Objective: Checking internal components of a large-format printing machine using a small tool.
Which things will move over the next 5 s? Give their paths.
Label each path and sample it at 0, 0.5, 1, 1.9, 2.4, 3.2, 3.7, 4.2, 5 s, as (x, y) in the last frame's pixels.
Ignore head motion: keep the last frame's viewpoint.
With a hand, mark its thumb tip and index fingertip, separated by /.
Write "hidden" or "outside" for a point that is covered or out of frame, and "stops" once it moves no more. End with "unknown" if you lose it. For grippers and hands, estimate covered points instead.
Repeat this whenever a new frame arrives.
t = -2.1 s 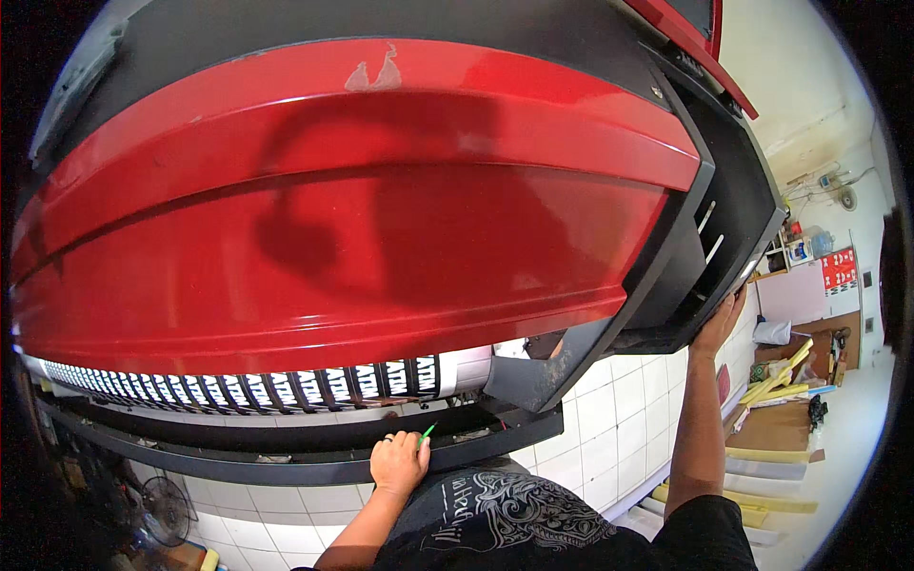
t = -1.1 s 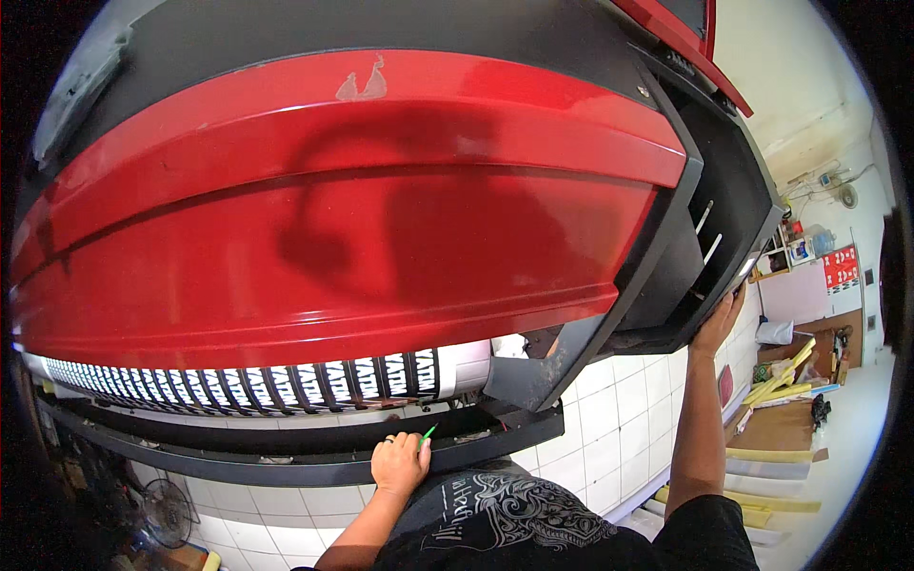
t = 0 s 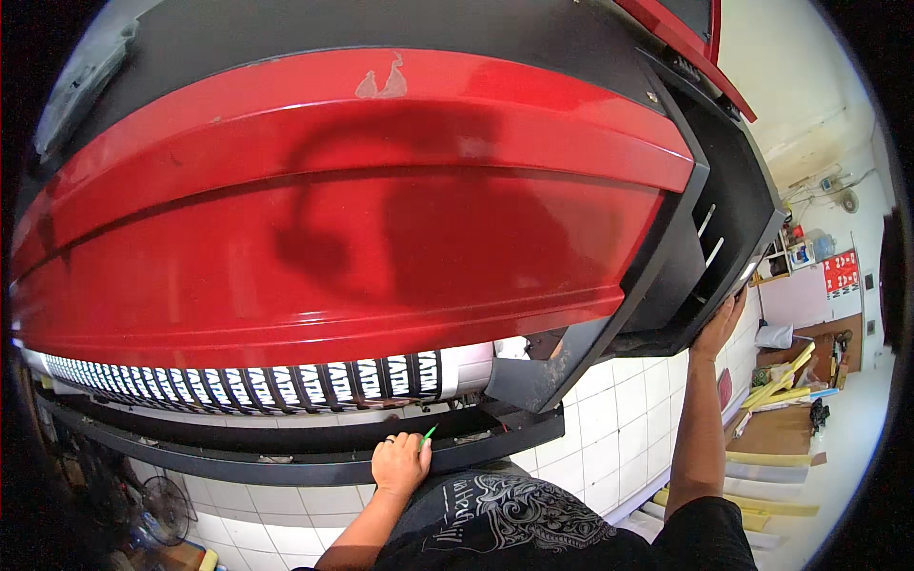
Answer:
small green pen-like tool: (428, 433) (429, 434) (430, 433) (418, 428) (433, 430) (358, 463) stops
left hand: (427, 442)/(418, 443) (427, 442)/(418, 443) (428, 443)/(419, 444) (436, 440)/(424, 444) (424, 443)/(420, 438) (362, 463)/(342, 462) stops
right hand: (733, 298)/(741, 282) (733, 298)/(742, 281) (734, 299)/(743, 284) (716, 284)/(731, 272) (724, 293)/(735, 278) (732, 295)/(742, 280) stops

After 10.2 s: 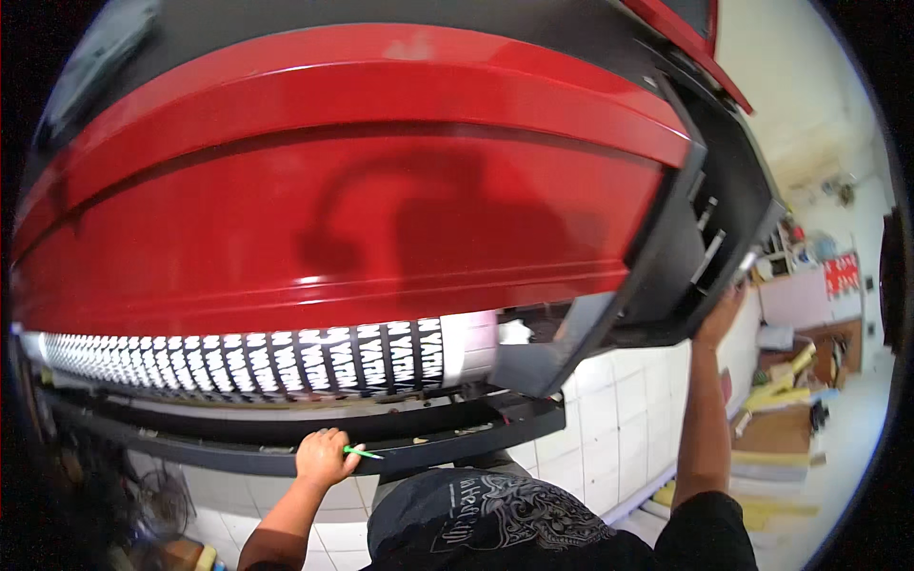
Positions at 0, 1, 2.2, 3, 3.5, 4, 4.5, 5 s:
small green pen-like tool: (358, 453) (383, 437) (371, 437) (371, 440) (367, 437) (370, 433) (358, 427) (355, 424)
left hand: (373, 441)/(353, 441) (388, 435)/(367, 432) (373, 436)/(355, 434) (373, 438)/(355, 436) (368, 436)/(349, 435) (373, 433)/(354, 432) (364, 427)/(346, 427) (361, 424)/(343, 423)

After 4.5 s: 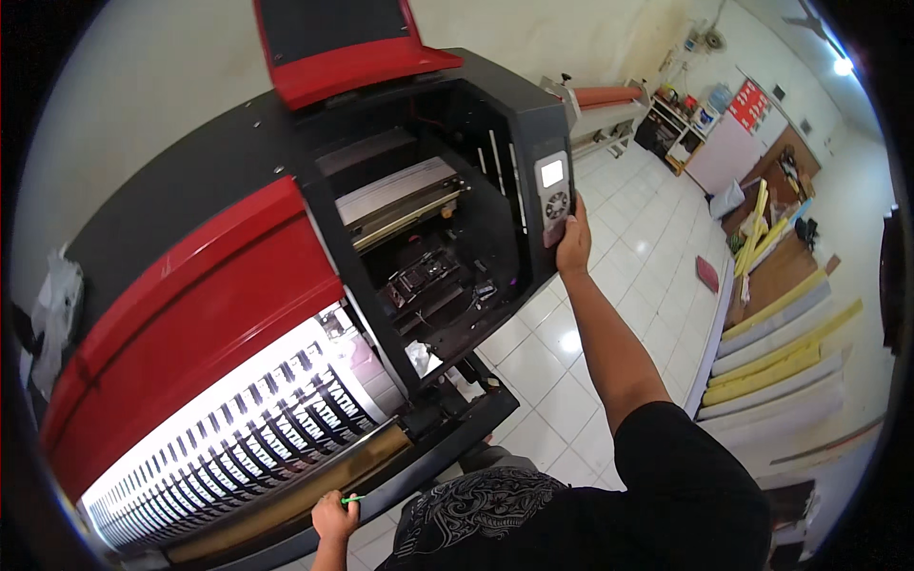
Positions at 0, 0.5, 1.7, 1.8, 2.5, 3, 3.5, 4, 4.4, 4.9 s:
small green pen-like tool: (350, 500) (346, 499) (347, 499) (347, 499) (346, 499) (345, 498) (353, 498) (326, 518) stops
left hand: (353, 497)/(341, 505) (350, 496)/(338, 503) (350, 497)/(337, 504) (350, 497)/(337, 504) (349, 497)/(338, 504) (349, 497)/(337, 504) (358, 497)/(345, 504) (322, 515)/(315, 524) stops
right hand: (573, 218)/(573, 193) (568, 218)/(573, 193) (551, 220)/(571, 193) (551, 221)/(571, 193) (546, 228)/(573, 192) (548, 228)/(574, 192) (562, 220)/(576, 191) (583, 204)/(589, 192) (573, 212)/(593, 194) (585, 209)/(593, 192)

